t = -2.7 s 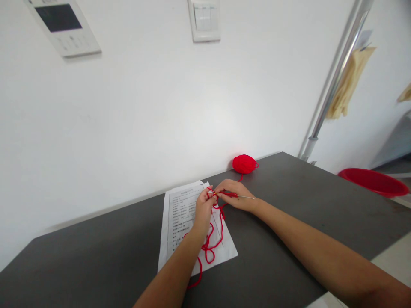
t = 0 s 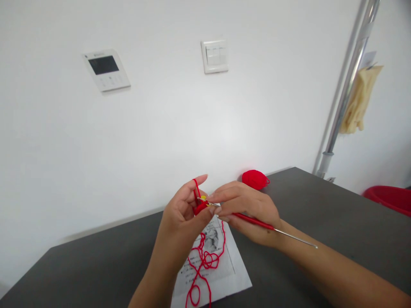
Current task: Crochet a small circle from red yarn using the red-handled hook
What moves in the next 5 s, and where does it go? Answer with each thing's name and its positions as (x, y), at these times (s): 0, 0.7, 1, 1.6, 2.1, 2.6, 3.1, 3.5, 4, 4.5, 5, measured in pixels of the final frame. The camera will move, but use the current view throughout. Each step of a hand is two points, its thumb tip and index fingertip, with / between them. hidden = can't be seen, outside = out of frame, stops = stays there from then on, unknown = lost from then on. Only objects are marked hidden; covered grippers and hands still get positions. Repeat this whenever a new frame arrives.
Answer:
red-handled crochet hook: (259, 223) (264, 207) (263, 203) (266, 208) (268, 216) (265, 219) (263, 219) (259, 236) (253, 222) (250, 223) (250, 184)
red yarn crochet piece with yellow stitch marker: (202, 206) (206, 203) (206, 205) (205, 204) (207, 201) (215, 199) (214, 197) (219, 201) (209, 198) (206, 194) (207, 195)
left hand: (217, 202)/(206, 176) (206, 197)/(200, 178) (206, 199)/(200, 179) (201, 199)/(196, 179) (201, 202)/(206, 205) (209, 196)/(200, 181) (211, 194)/(196, 177) (220, 196)/(207, 183) (203, 196)/(203, 183) (198, 192)/(202, 182) (204, 192)/(199, 182)
right hand: (224, 216)/(215, 219) (226, 209)/(223, 208) (232, 207)/(227, 207) (228, 209)/(226, 212) (227, 211)/(222, 215) (226, 212)/(223, 210) (226, 212)/(221, 210) (226, 216)/(219, 214) (219, 211)/(216, 210) (222, 207)/(215, 210) (223, 187)/(224, 191)

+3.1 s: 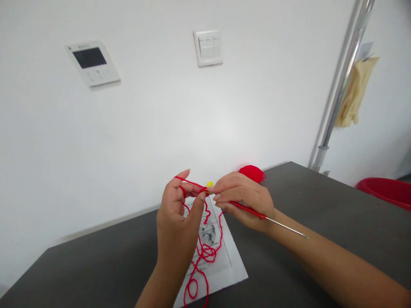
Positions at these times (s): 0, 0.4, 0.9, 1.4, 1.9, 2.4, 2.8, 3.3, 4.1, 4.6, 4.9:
red-handled crochet hook: (254, 212) (250, 229) (245, 216) (243, 217) (242, 178) (244, 214) (245, 209) (231, 228) (246, 215) (249, 201) (255, 196)
red yarn crochet piece with yellow stitch marker: (206, 192) (211, 196) (202, 194) (200, 189) (200, 191) (199, 201) (204, 202) (208, 198) (201, 203) (183, 203) (189, 209)
left hand: (203, 189)/(189, 172) (212, 191)/(200, 179) (196, 192)/(196, 179) (192, 188)/(195, 178) (198, 188)/(193, 178) (204, 197)/(202, 183) (207, 197)/(201, 173) (211, 194)/(207, 178) (204, 199)/(209, 178) (185, 199)/(197, 185) (190, 204)/(198, 191)
right hand: (218, 207)/(213, 205) (218, 210)/(210, 209) (211, 206)/(208, 205) (215, 202)/(208, 205) (215, 182)/(217, 187) (212, 209)/(207, 210) (210, 205)/(207, 207) (207, 208)/(206, 210) (211, 211)/(205, 211) (215, 206)/(213, 204) (220, 205)/(219, 202)

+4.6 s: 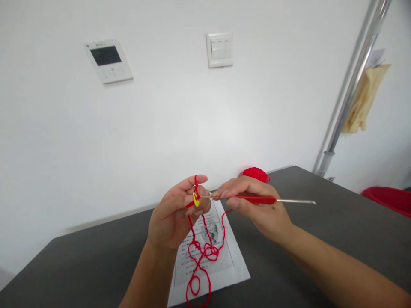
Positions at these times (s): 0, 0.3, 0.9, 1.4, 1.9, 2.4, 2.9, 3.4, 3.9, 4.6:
red-handled crochet hook: (261, 199) (267, 194) (264, 222) (267, 207) (267, 208) (268, 199) (267, 213) (259, 216) (253, 217) (245, 219)
red yarn crochet piece with yellow stitch marker: (195, 198) (200, 204) (207, 199) (208, 198) (206, 197) (207, 200) (207, 197) (212, 190) (212, 189) (209, 187)
left hand: (196, 194)/(208, 182) (201, 200)/(209, 187) (211, 198)/(212, 175) (208, 192)/(208, 176) (205, 191)/(203, 175) (202, 195)/(204, 179) (199, 194)/(205, 180) (206, 191)/(204, 174) (207, 189)/(201, 172) (206, 186)/(202, 167)
right hand: (226, 203)/(224, 201) (231, 202)/(231, 199) (225, 212)/(221, 213) (227, 203)/(227, 203) (227, 204)/(227, 206) (234, 205)/(231, 206) (229, 207)/(225, 214) (223, 205)/(220, 205) (224, 204)/(219, 201) (216, 200)/(212, 198)

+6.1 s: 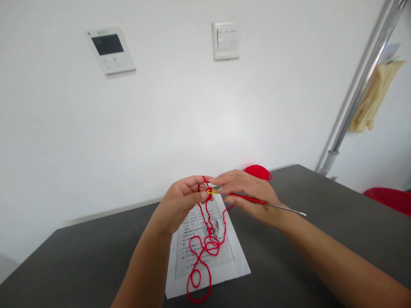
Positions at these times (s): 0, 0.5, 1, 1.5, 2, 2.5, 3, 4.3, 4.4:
red-handled crochet hook: (256, 200) (258, 208) (259, 215) (241, 220) (257, 208) (267, 204) (277, 200) (269, 209) (268, 210)
red yarn crochet piece with yellow stitch marker: (209, 194) (212, 192) (214, 194) (216, 182) (213, 190) (202, 191) (202, 195) (216, 194) (216, 194)
left hand: (215, 194)/(217, 182) (214, 186)/(216, 176) (218, 193)/(218, 170) (215, 178)/(214, 164) (213, 184)/(219, 172) (204, 186)/(213, 171) (203, 187)/(214, 178) (220, 193)/(223, 179) (220, 194)/(223, 176)
right hand: (225, 201)/(218, 197) (228, 205)/(218, 202) (230, 209)/(219, 204) (220, 200)/(214, 199) (225, 202)/(217, 194) (231, 196)/(223, 194) (237, 201)/(229, 198) (226, 201)/(227, 200) (227, 202)/(226, 201)

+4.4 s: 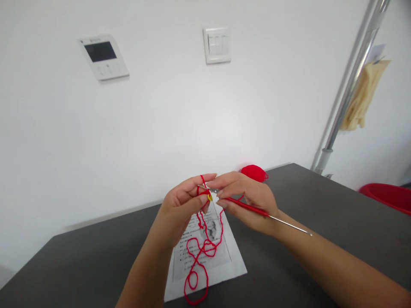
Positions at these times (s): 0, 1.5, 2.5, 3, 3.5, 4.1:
red-handled crochet hook: (257, 210) (257, 199) (249, 221) (242, 230) (246, 218) (247, 220)
left hand: (212, 196)/(215, 178) (206, 191)/(205, 179) (208, 192)/(206, 173) (209, 195)/(207, 175) (207, 193)/(205, 173) (204, 192)/(202, 174)
right hand: (218, 203)/(216, 203) (219, 198)/(220, 196) (214, 206)/(214, 206) (217, 212)/(212, 211) (216, 207)/(211, 204) (215, 211)/(213, 204)

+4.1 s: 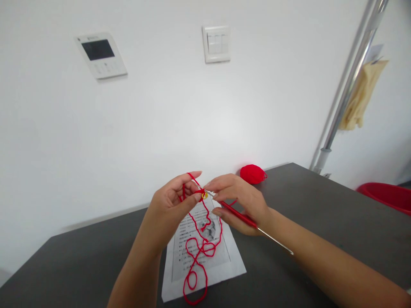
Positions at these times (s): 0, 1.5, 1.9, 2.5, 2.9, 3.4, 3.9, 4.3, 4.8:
red-handled crochet hook: (247, 220) (254, 202) (259, 200) (261, 205) (259, 209) (257, 201) (250, 220) (250, 202) (247, 215)
left hand: (203, 192)/(201, 173) (201, 191)/(199, 174) (203, 193)/(200, 177) (198, 192)/(199, 176) (194, 191)/(202, 179) (194, 190)/(202, 180) (192, 190)/(201, 180) (195, 191)/(203, 181) (202, 190)/(200, 174)
right hand: (214, 211)/(212, 205) (220, 201)/(217, 201) (224, 199)/(220, 203) (225, 200)/(218, 206) (222, 201)/(214, 207) (220, 199)/(213, 202) (216, 206)/(208, 208) (214, 200)/(209, 201) (214, 204)/(209, 203)

